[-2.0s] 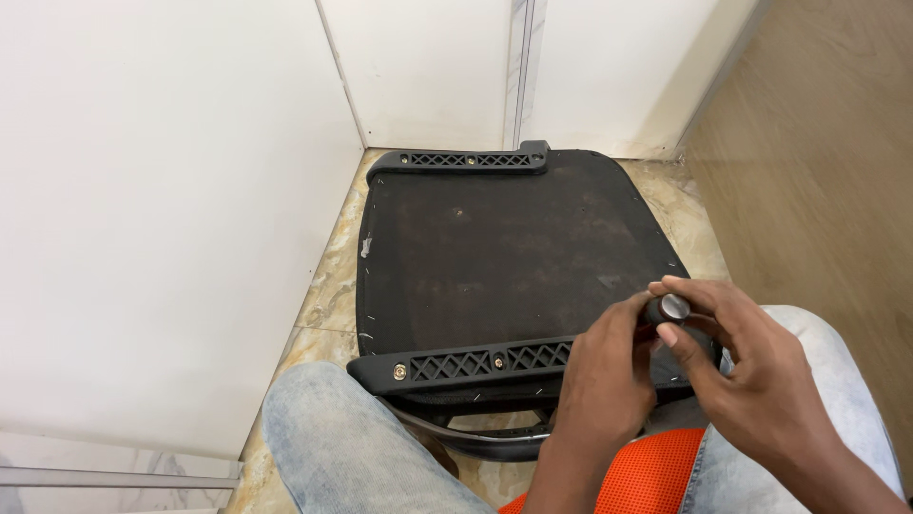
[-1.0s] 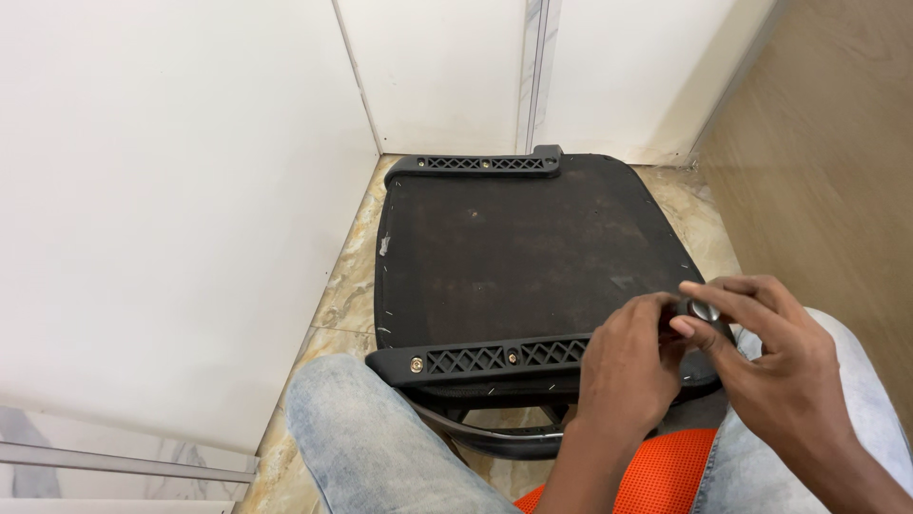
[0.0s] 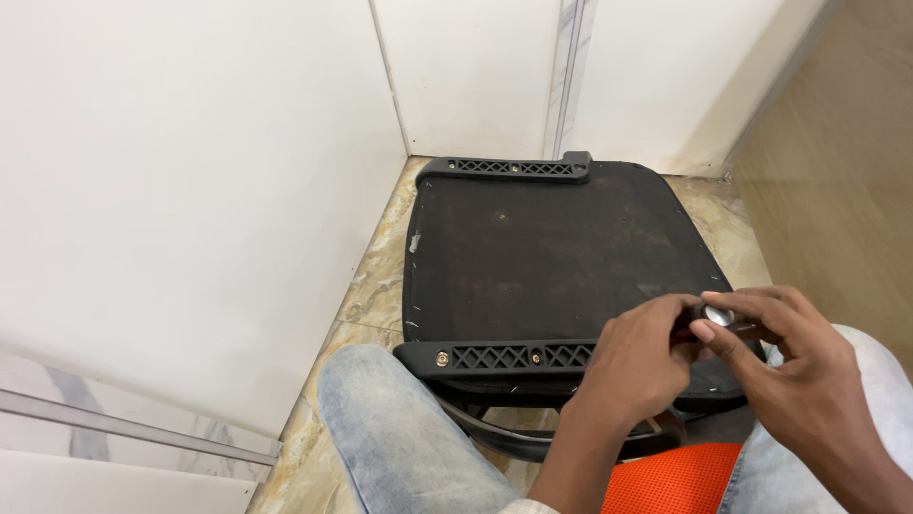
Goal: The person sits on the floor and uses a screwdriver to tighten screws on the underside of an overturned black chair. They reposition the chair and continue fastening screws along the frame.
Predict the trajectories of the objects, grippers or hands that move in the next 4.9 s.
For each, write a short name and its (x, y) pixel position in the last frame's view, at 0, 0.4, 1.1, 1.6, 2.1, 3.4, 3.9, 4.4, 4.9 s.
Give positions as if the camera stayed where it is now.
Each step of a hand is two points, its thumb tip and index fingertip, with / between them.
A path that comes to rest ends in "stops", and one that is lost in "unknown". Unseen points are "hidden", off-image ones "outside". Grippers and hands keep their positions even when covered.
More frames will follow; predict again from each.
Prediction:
black and red screwdriver: (702, 320) (693, 310) (692, 307) (691, 303) (683, 316) (703, 312) (682, 333) (680, 333) (685, 320)
left hand: (693, 345)/(693, 311) (695, 340)/(687, 296) (696, 344)/(685, 308) (704, 339)/(693, 309) (690, 346)/(679, 313) (690, 344)/(680, 322) (635, 372)/(638, 358) (671, 370)/(664, 335) (701, 342)/(682, 321)
right hand: (701, 333)/(708, 301) (695, 327)/(696, 289) (704, 323)/(708, 294) (693, 320)/(705, 294) (693, 324)/(699, 298) (696, 307)/(739, 298) (682, 339)/(683, 333) (690, 341)/(689, 323) (694, 327)/(701, 315)

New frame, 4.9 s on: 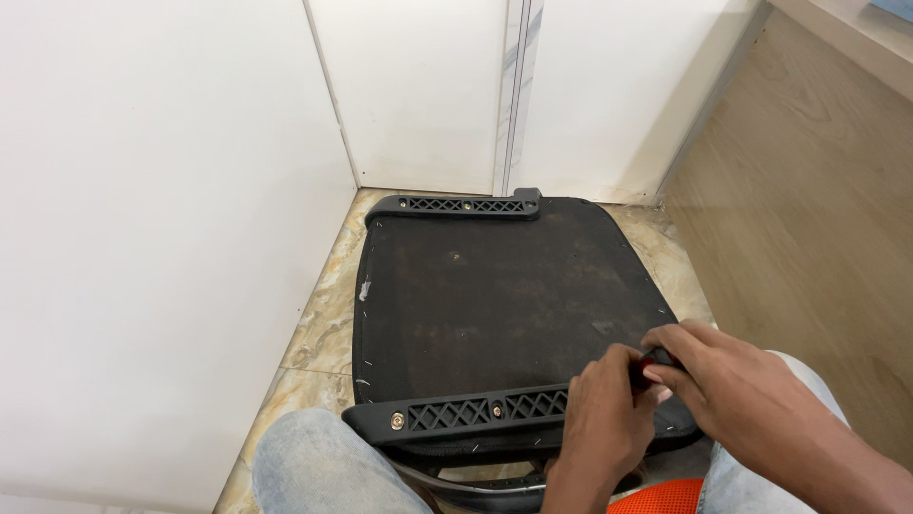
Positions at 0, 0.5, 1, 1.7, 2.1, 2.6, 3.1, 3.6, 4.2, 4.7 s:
black and red screwdriver: (651, 367) (673, 383) (685, 396) (663, 385) (660, 372) (643, 392) (645, 383) (662, 370) (659, 374) (664, 385)
left hand: (667, 390)/(647, 368) (680, 407)/(655, 393) (674, 413)/(658, 398) (618, 413)/(615, 390) (593, 427)/(594, 404) (611, 419)/(604, 390) (653, 400)/(640, 378) (652, 400)/(641, 358) (663, 392)/(653, 370) (673, 399)/(658, 381)
right hand: (659, 376)/(665, 361) (665, 389)/(700, 400) (677, 412)/(709, 405) (656, 404)/(679, 396) (652, 379)/(689, 357) (650, 415)/(657, 397) (652, 387)/(671, 373) (657, 395)/(656, 352) (661, 403)/(659, 360) (673, 378)/(681, 371)

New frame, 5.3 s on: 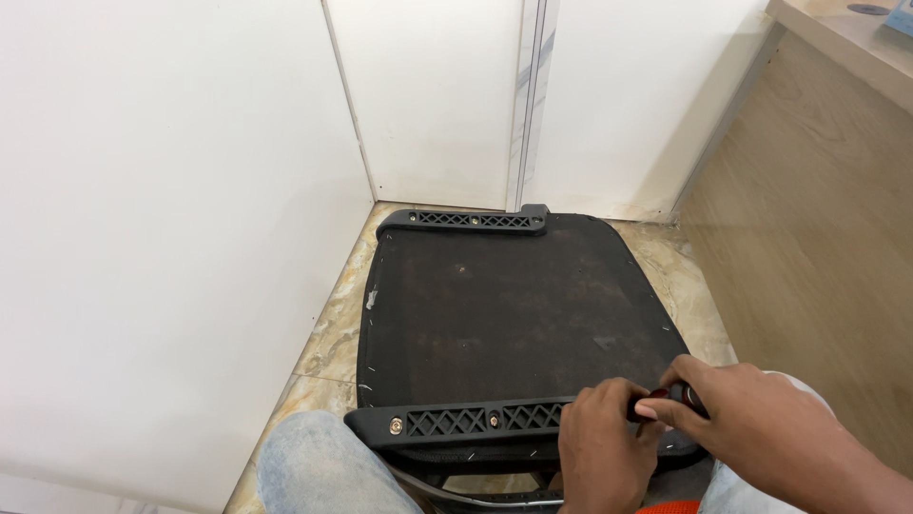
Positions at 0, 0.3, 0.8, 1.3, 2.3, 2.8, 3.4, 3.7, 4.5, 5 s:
black and red screwdriver: (658, 401) (658, 403) (637, 395) (654, 394) (663, 390) (662, 393) (655, 403) (659, 396) stops
left hand: (659, 422)/(645, 403) (654, 417)/(654, 398) (649, 410)/(633, 385) (658, 407)/(643, 374) (665, 413)/(648, 392) (661, 421)/(655, 411) (653, 416)/(650, 393) (660, 423)/(651, 400) (657, 415)/(647, 387) (639, 414)/(637, 402)
right hand: (665, 414)/(690, 404) (663, 429)/(674, 395) (642, 421)/(662, 376) (653, 416)/(664, 378) (657, 402)/(668, 385) (664, 406)/(689, 398) (639, 412)/(644, 389) (657, 402)/(682, 404) (641, 401)/(640, 379) (646, 416)/(664, 383)

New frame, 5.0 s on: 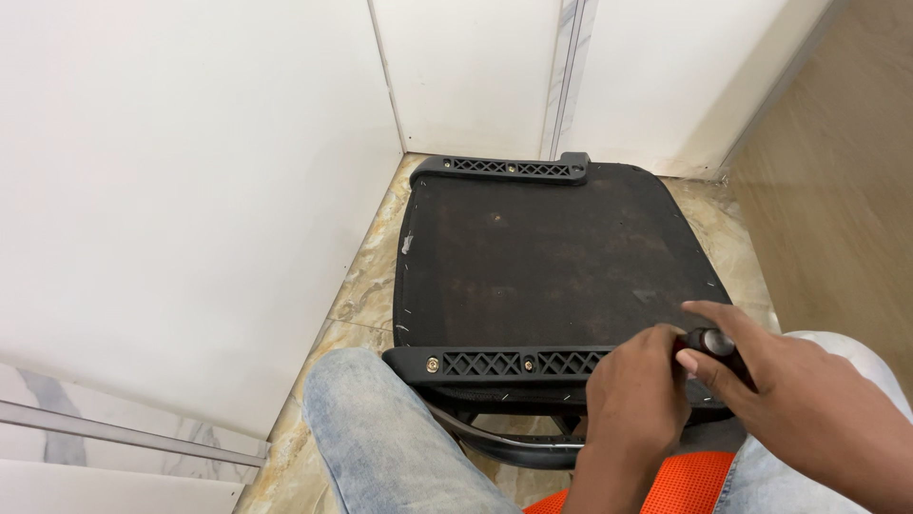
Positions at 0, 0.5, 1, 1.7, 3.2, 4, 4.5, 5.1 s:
black and red screwdriver: (696, 343) (696, 340) (693, 345) (696, 354) (699, 361) (707, 372) (720, 368) (697, 369)
left hand: (678, 362)/(676, 351) (684, 362)/(676, 349) (690, 362)/(681, 353) (697, 364)/(689, 341) (702, 377)/(694, 353) (647, 379)/(636, 355) (695, 381)/(700, 367) (685, 380)/(683, 363)
right hand: (686, 363)/(705, 334) (688, 362)/(718, 332) (692, 359)/(696, 335) (685, 365)/(688, 339) (704, 365)/(704, 355) (724, 384)/(743, 375) (701, 384)/(750, 383) (686, 384)/(713, 380)

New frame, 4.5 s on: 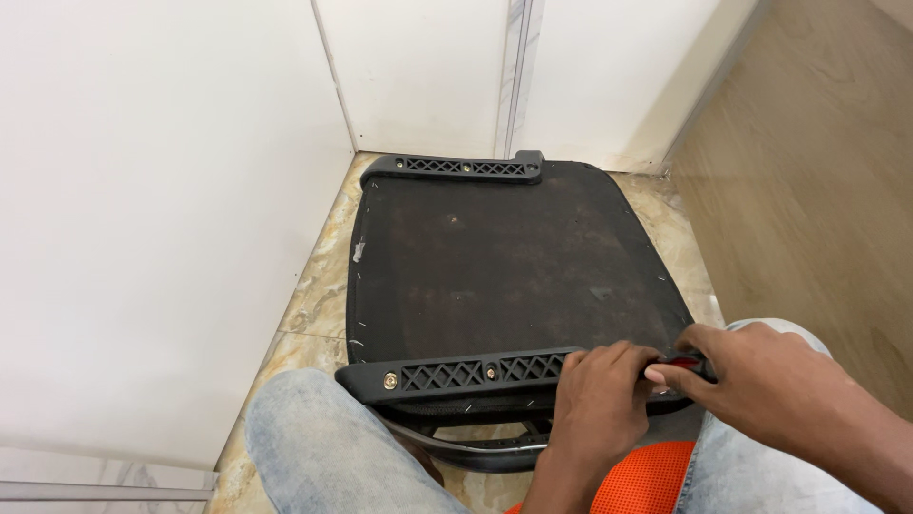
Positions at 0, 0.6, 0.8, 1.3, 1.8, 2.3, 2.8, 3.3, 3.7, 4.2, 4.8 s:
black and red screwdriver: (676, 366) (654, 369) (658, 364) (665, 359) (643, 374) (641, 383) (657, 354) (671, 349) (678, 368) (665, 356) (657, 362)
left hand: (653, 380)/(657, 365) (643, 380)/(641, 363) (649, 379)/(641, 353) (646, 377)/(651, 368) (642, 385)/(650, 366) (634, 394)/(645, 378) (661, 385)/(651, 354) (650, 371)/(649, 353) (649, 382)/(658, 363) (648, 371)/(652, 363) (654, 374)/(652, 364)
right hand: (659, 382)/(705, 378) (645, 384)/(670, 378) (644, 376)/(681, 377) (649, 370)/(673, 354) (635, 389)/(655, 377) (639, 405)/(633, 376) (648, 379)/(657, 358) (661, 364)/(694, 357) (657, 390)/(664, 366) (640, 376)/(651, 366) (641, 348)/(681, 371)

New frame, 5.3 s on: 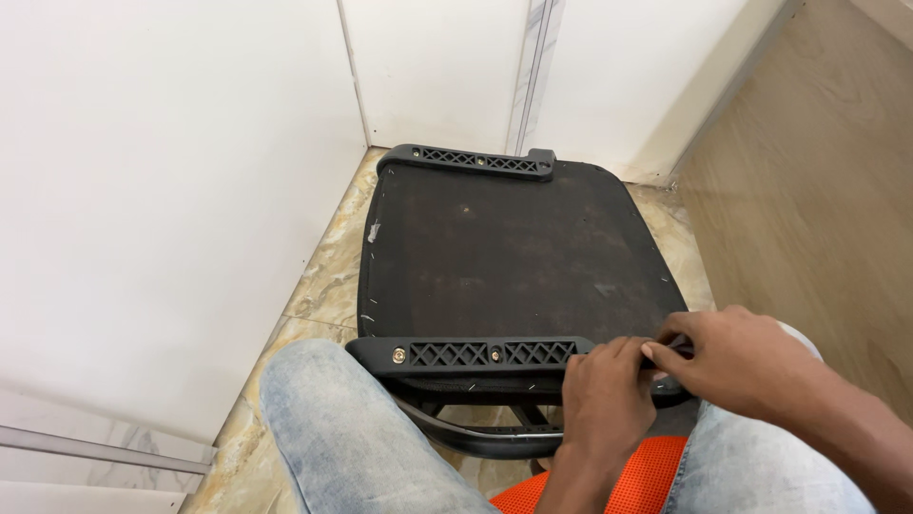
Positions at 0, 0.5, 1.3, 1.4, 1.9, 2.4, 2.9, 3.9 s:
right hand: (653, 352)/(681, 364) (654, 362)/(693, 361) (650, 355)/(674, 358) (651, 349)/(687, 361) (658, 355)/(689, 351) (645, 363)/(664, 357) (635, 361)/(670, 365) (644, 364)/(661, 362)

